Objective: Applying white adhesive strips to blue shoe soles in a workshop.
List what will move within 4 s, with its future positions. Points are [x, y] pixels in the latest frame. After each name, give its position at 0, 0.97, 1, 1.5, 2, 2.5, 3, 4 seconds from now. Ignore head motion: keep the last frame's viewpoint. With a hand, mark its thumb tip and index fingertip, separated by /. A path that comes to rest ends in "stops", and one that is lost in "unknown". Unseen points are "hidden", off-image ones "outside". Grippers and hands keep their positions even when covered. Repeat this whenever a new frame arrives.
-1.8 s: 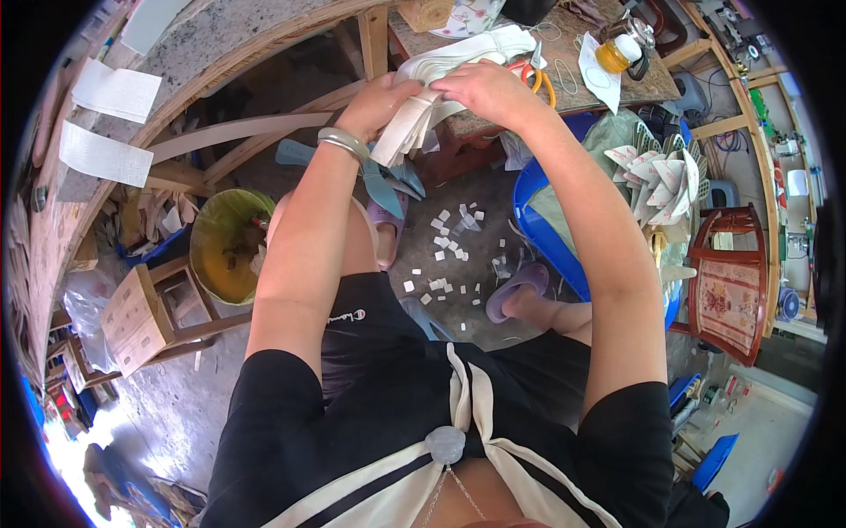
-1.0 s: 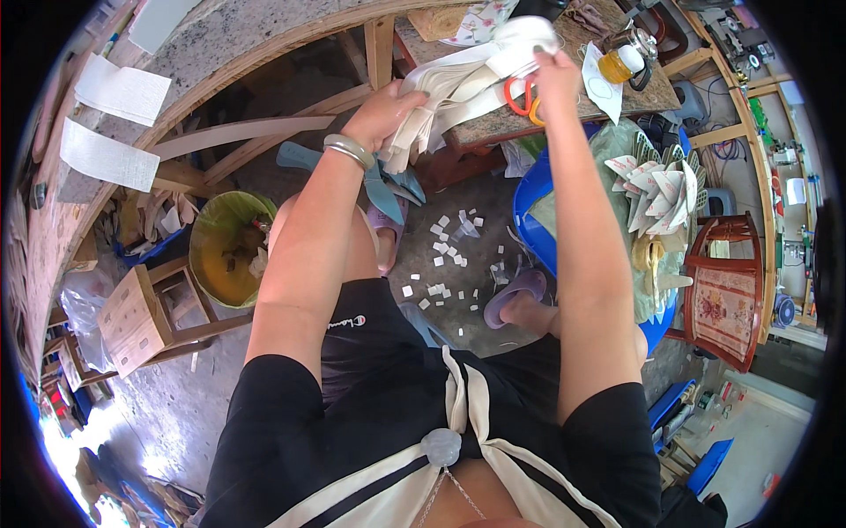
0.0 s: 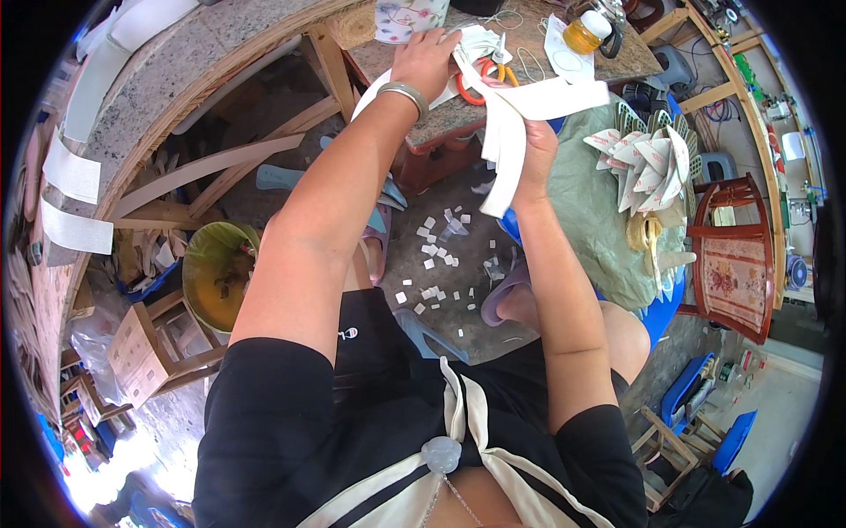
large bundle of white strips: [397, 75] [346, 211] stops
small bunch of white strips: [518, 106] [557, 203] [537, 196] [372, 233] [381, 230] [365, 251] [358, 248] [357, 248]
left hand: [449, 63]/[460, 34] [517, 114]/[556, 153] [511, 134]/[570, 205] [331, 309]/[378, 308] [314, 294]/[322, 287] [335, 306]/[328, 272] [333, 286]/[338, 275] [283, 253]/[294, 236]
right hand: [496, 113]/[495, 88] [641, 185]/[641, 153] [630, 183]/[631, 153] [421, 223]/[424, 204] [483, 241]/[479, 221] [442, 286]/[435, 286] [376, 292]/[367, 274] [392, 237]/[377, 224]

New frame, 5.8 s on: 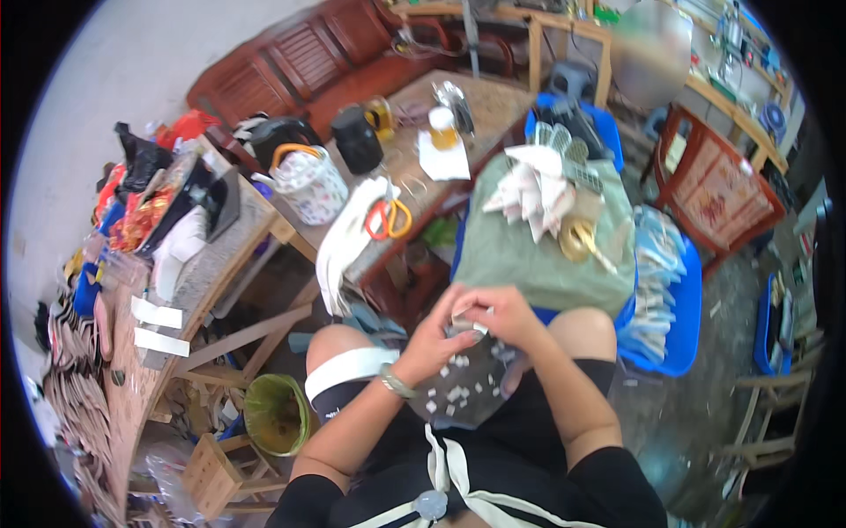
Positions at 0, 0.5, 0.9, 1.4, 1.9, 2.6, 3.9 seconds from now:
single white adhesive strip: [465, 325] [482, 257] [575, 253] [608, 234] [603, 233] [594, 238] [556, 252]
blue pointed shoe sole: [555, 165] [555, 165] [555, 165] [562, 156] [512, 105] [495, 243] [491, 241]
blue pointed shoe sole: hidden hidden hidden hidden [549, 160] [549, 160] [513, 130]
left hand: [466, 338]/[461, 302] [438, 347]/[460, 352] [451, 401]/[462, 406] [509, 142]/[525, 122] [495, 130]/[500, 133] [508, 269]/[518, 273] [488, 147]/[497, 144]
right hand: [473, 302]/[468, 300] [536, 115]/[529, 121] [626, 189]/[624, 181] [643, 196]/[632, 190] [631, 197]/[624, 192] [630, 194]/[623, 187] [541, 205]/[544, 208]

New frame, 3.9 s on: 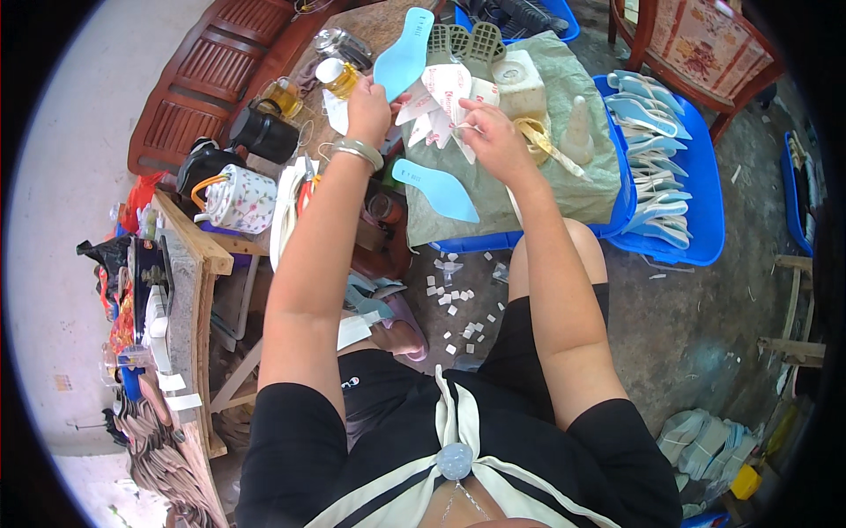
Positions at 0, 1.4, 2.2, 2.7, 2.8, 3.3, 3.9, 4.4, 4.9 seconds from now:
single white adhesive strip: [502, 178] [461, 101] [426, 292] [364, 326] [362, 330] [366, 325] [358, 335] [367, 339] [309, 306]
blue pointed shoe sole: [403, 57] [374, 52] [285, 233] [333, 346] [333, 347] [329, 343] [326, 345] [329, 320] [292, 336]
left hand: [380, 89]/[393, 80] [387, 96]/[385, 81] [245, 272]/[247, 262] [279, 315]/[285, 302] [281, 318]/[286, 304] [287, 315]/[293, 303] [293, 316]/[298, 299] [317, 331]/[339, 299] [264, 339]/[291, 294]
right hand: [463, 129]/[469, 131] [442, 16]/[442, 21] [423, 205]/[392, 178] [342, 308]/[339, 301] [337, 310]/[333, 302] [340, 303]/[337, 297] [340, 315]/[341, 308] [332, 303]/[341, 301] [329, 312]/[324, 302]

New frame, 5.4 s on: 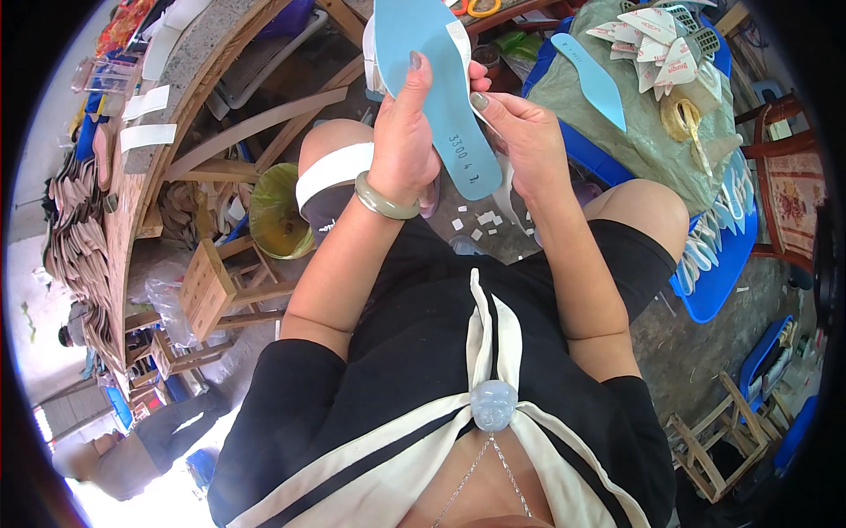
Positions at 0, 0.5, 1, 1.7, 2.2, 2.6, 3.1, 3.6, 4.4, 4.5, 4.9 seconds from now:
single white adhesive strip: [484, 119] [480, 103] [477, 154] [451, 116] [420, 129] [416, 136] [410, 152] [447, 132] [505, 119] [508, 114] [507, 88]
blue pointed shoe sole: [439, 86] [453, 96] [460, 119] [375, 79] [322, 98] [300, 101] [299, 102] [391, 79] [483, 145] [486, 143] [444, 166]
left hand: [411, 54]/[459, 55] [430, 62]/[474, 54] [470, 95]/[498, 112] [418, 88]/[424, 64] [338, 86]/[364, 55] [305, 96]/[344, 55] [302, 106]/[336, 49] [360, 57]/[429, 49] [465, 157]/[459, 135] [467, 157]/[465, 138] [502, 132]/[503, 120]
right hand: [480, 98]/[466, 97] [471, 118]/[470, 119] [491, 99]/[486, 122] [486, 115]/[474, 91] [465, 154]/[460, 131] [462, 158]/[454, 136] [441, 173]/[437, 148] [462, 155]/[473, 140] [535, 106]/[513, 79] [547, 100]/[532, 72] [550, 83]/[550, 54]

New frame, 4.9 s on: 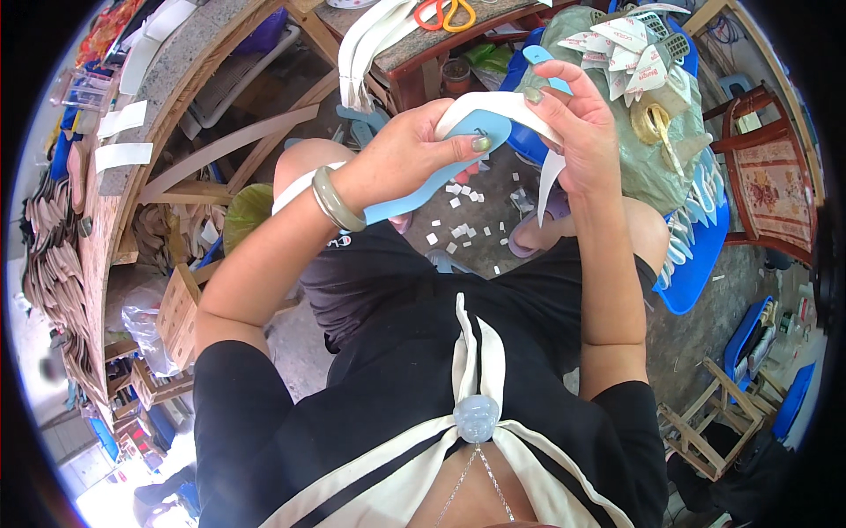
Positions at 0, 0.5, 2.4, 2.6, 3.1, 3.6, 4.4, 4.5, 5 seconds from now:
single white adhesive strip: [492, 103] [469, 87] [321, 83] [334, 86] [307, 85] [288, 88] [282, 137] [294, 142] [250, 119]
blue pointed shoe sole: [430, 182] [463, 186] [427, 167] [432, 169] [422, 163] [410, 163] [370, 152] [368, 153] [353, 131]
left hand: [488, 147]/[486, 134] [487, 123]/[497, 116] [392, 87]/[398, 68] [405, 96]/[410, 75] [422, 124]/[438, 118] [402, 123]/[412, 114] [396, 145]/[403, 132] [403, 145]/[408, 130] [343, 104]/[362, 92]
right hand: [534, 97]/[533, 69] [512, 83]/[511, 60] [468, 153]/[462, 137] [462, 152]/[457, 143] [480, 146]/[468, 140] [461, 158]/[454, 152] [425, 147]/[413, 140] [431, 135]/[423, 128] [449, 13]/outside

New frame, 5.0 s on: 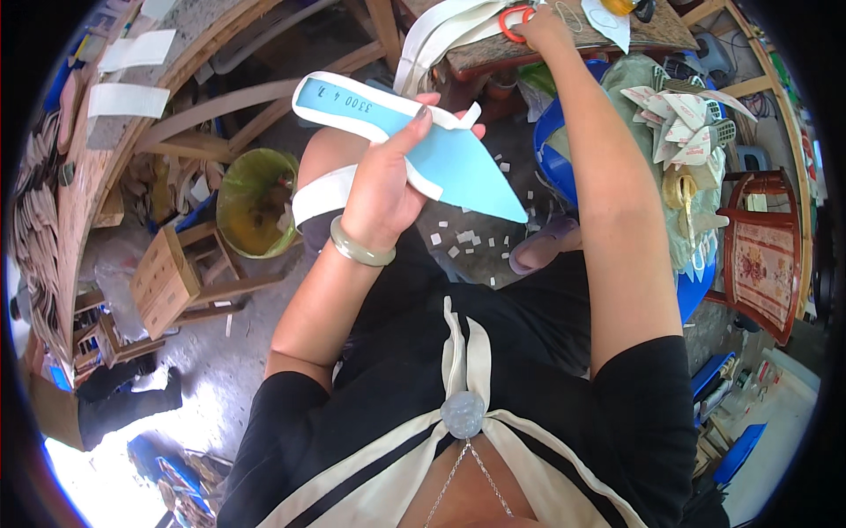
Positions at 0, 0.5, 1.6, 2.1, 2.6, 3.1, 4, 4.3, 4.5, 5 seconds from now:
single white adhesive strip: [299, 95] [264, 118] [474, 374] [415, 117] [479, 95] [534, 103] [557, 138] [544, 151] [545, 152] [544, 191]
blue pointed shoe sole: [423, 143] [395, 155] [500, 282] [510, 209] [536, 210] [491, 213] [487, 231] [490, 237] [479, 234] [520, 181]
orange-handled scissors: [521, 22] [583, 41] [577, 298] [645, 279] [663, 326] stops
left hand: [423, 111]/[438, 99] [426, 141]/[434, 118] [514, 245]/[536, 226] [522, 195]/[532, 188] [560, 217]/[556, 204] [535, 138]/[537, 167] [565, 181]/[550, 201] [532, 150]/[540, 192] [524, 141]/[526, 177] [503, 201]/[504, 159]
right hand: [514, 25]/[530, 11] [587, 36]/[575, 34] [513, 301]/[547, 246] [625, 274]/[649, 261] [624, 262]/[609, 259] [548, 224]/[517, 216] [572, 155]/[549, 149] [550, 170]/[557, 141] [516, 197]/[549, 138] [525, 209]/[541, 153]

